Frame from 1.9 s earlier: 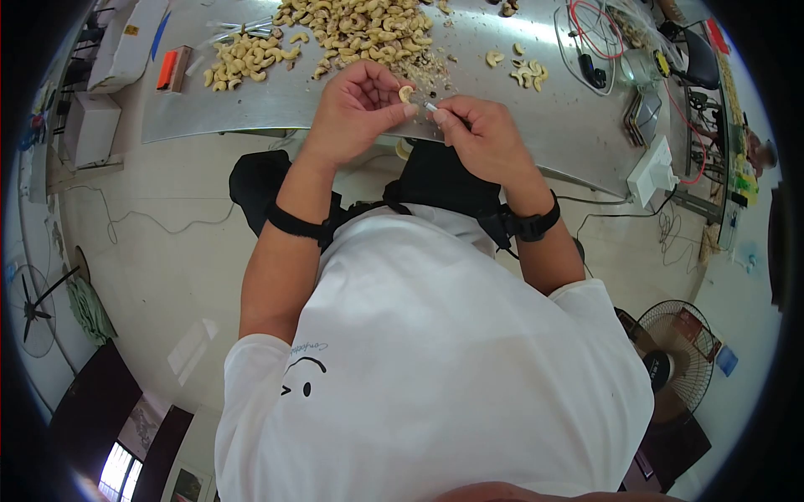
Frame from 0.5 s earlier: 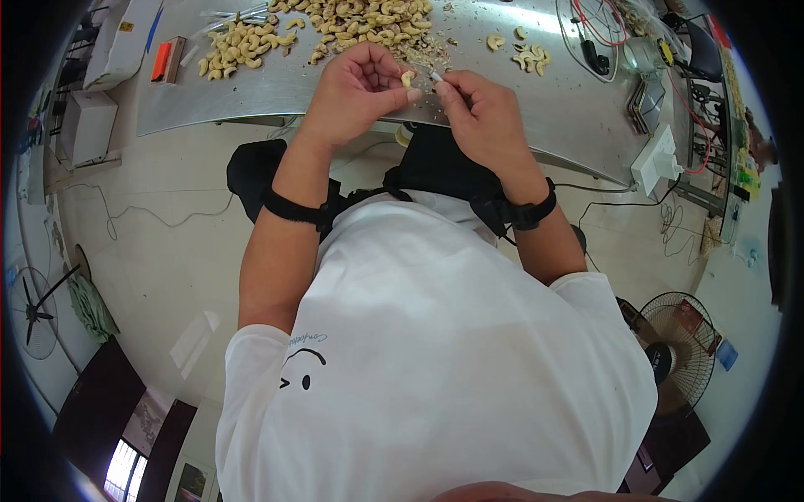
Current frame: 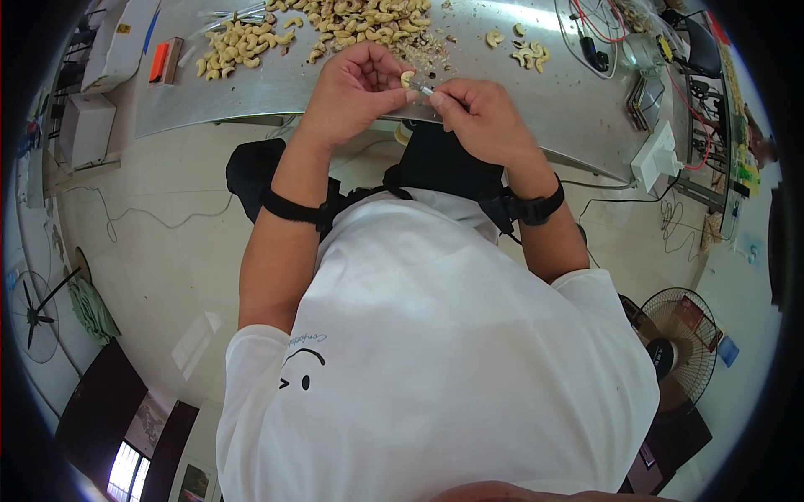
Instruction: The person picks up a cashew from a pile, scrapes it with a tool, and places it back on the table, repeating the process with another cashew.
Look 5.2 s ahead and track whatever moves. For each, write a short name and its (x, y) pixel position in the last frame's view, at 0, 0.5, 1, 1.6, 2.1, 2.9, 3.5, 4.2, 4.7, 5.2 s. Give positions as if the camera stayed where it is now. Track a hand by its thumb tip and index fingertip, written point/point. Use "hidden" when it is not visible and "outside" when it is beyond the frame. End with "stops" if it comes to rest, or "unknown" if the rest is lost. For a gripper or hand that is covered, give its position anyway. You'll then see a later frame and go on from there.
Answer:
left hand: (410, 95)/(395, 72) (412, 93)/(395, 71) (411, 91)/(396, 71) (412, 91)/(396, 70) (409, 86)/(395, 64) (408, 86)/(400, 63) (407, 85)/(399, 64) (400, 80)/(400, 65) (390, 76)/(398, 61) (391, 81)/(399, 66)
right hand: (435, 101)/(438, 105) (436, 87)/(436, 89) (432, 94)/(430, 95) (432, 94)/(431, 96) (434, 89)/(431, 92) (436, 98)/(435, 102) (442, 93)/(442, 93) (440, 95)/(438, 96) stops

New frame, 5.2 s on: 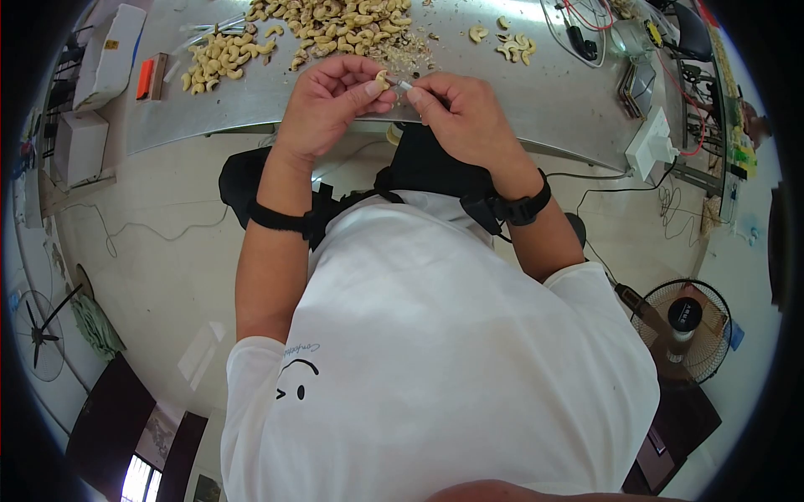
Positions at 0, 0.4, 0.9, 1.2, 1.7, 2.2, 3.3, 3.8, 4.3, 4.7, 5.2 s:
small metal scraping knife: (406, 85) (409, 82) (410, 74) (425, 65) (414, 64) (410, 66) (404, 74) (403, 80) stops
pale cashew nut: (382, 79) (381, 76) (379, 74) (380, 73) (376, 69) (379, 69) (373, 59) (375, 65) stops
left hand: (373, 84)/(380, 68) (371, 79)/(379, 65) (370, 80)/(383, 57) (367, 76)/(371, 57) (369, 77)/(379, 55) (374, 79)/(379, 63) (359, 66)/(368, 51) (368, 76)/(371, 57) (369, 71)/(373, 58) (366, 74)/(370, 59) (373, 79)/(374, 61)
right hand: (415, 94)/(416, 96) (416, 92)/(416, 90) (417, 83)/(419, 83) (429, 76)/(433, 68) (418, 77)/(421, 73) (412, 79)/(407, 80) (409, 87)/(409, 87) (410, 91)/(410, 93) (413, 93)/(409, 98) (410, 94)/(409, 102) (409, 94)/(409, 106)

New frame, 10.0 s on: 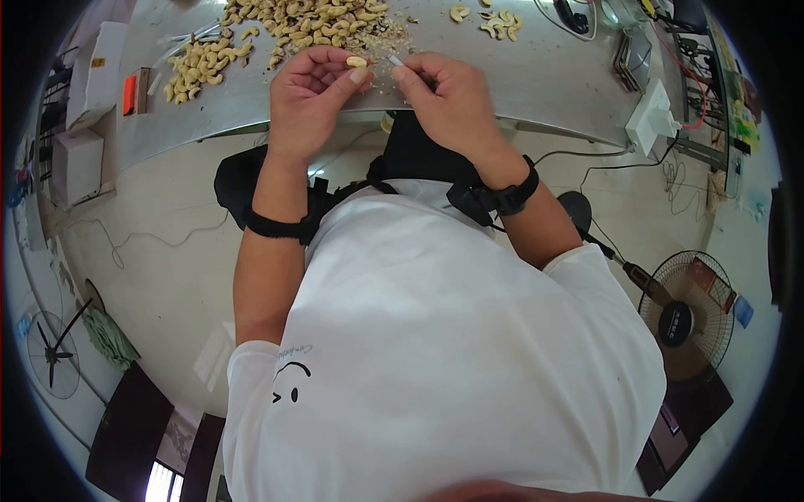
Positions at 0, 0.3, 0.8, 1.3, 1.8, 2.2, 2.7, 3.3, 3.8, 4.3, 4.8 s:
small metal scraping knife: (396, 61) (389, 71) (401, 63) (401, 66) (398, 68) (400, 76) (446, 54) outside outside outside outside
pale cashew nut: (357, 61) (358, 59) (364, 72) (379, 79) (316, 58) hidden hidden hidden hidden hidden hidden
left hand: (359, 70)/(352, 57) (358, 69)/(354, 53) (364, 80)/(364, 61) (381, 88)/(375, 72) (324, 64)/(314, 55) (199, 61)/(184, 54) (288, 35)/(275, 21) (295, 56)/(279, 42) (289, 66)/(276, 47) (290, 71)/(282, 51) (291, 69)/(282, 49)
right hand: (397, 74)/(400, 74) (395, 83)/(398, 83) (392, 76)/(392, 76) (393, 79)/(388, 84) (389, 86)/(384, 84) (393, 92)/(389, 91) (435, 66)/(430, 63) outside outside outside outside

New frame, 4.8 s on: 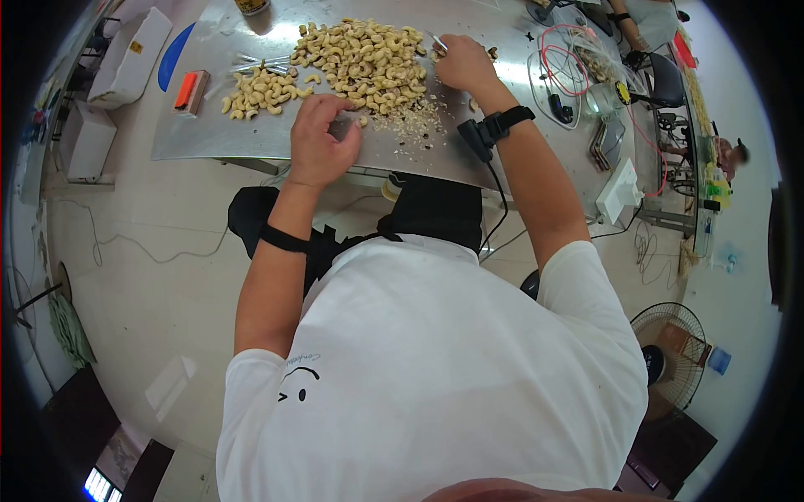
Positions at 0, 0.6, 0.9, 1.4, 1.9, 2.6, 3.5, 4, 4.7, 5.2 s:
small metal scraping knife: (441, 44) (448, 40) (447, 42) (447, 113) (443, 125) (423, 136) stops
pale cashew nut: hidden hidden (436, 57) (421, 126) (412, 125) (400, 122) stops
left hand: (351, 123)/(349, 104) (353, 121)/(351, 104) (353, 123)/(350, 106) (419, 140)/(423, 116) (409, 133)/(410, 118) (393, 129)/(397, 112) (399, 134)/(397, 118) (405, 134)/(400, 119) (397, 136)/(395, 120) (396, 132)/(395, 119)
right hand: (444, 59)/(443, 48) (452, 49)/(448, 40) (447, 54)/(447, 46) (430, 122)/(419, 123) (421, 133)/(415, 127) (431, 145)/(427, 147) (429, 147)/(428, 155) (430, 149)/(427, 154) (428, 147)/(428, 155) (432, 147)/(428, 148)

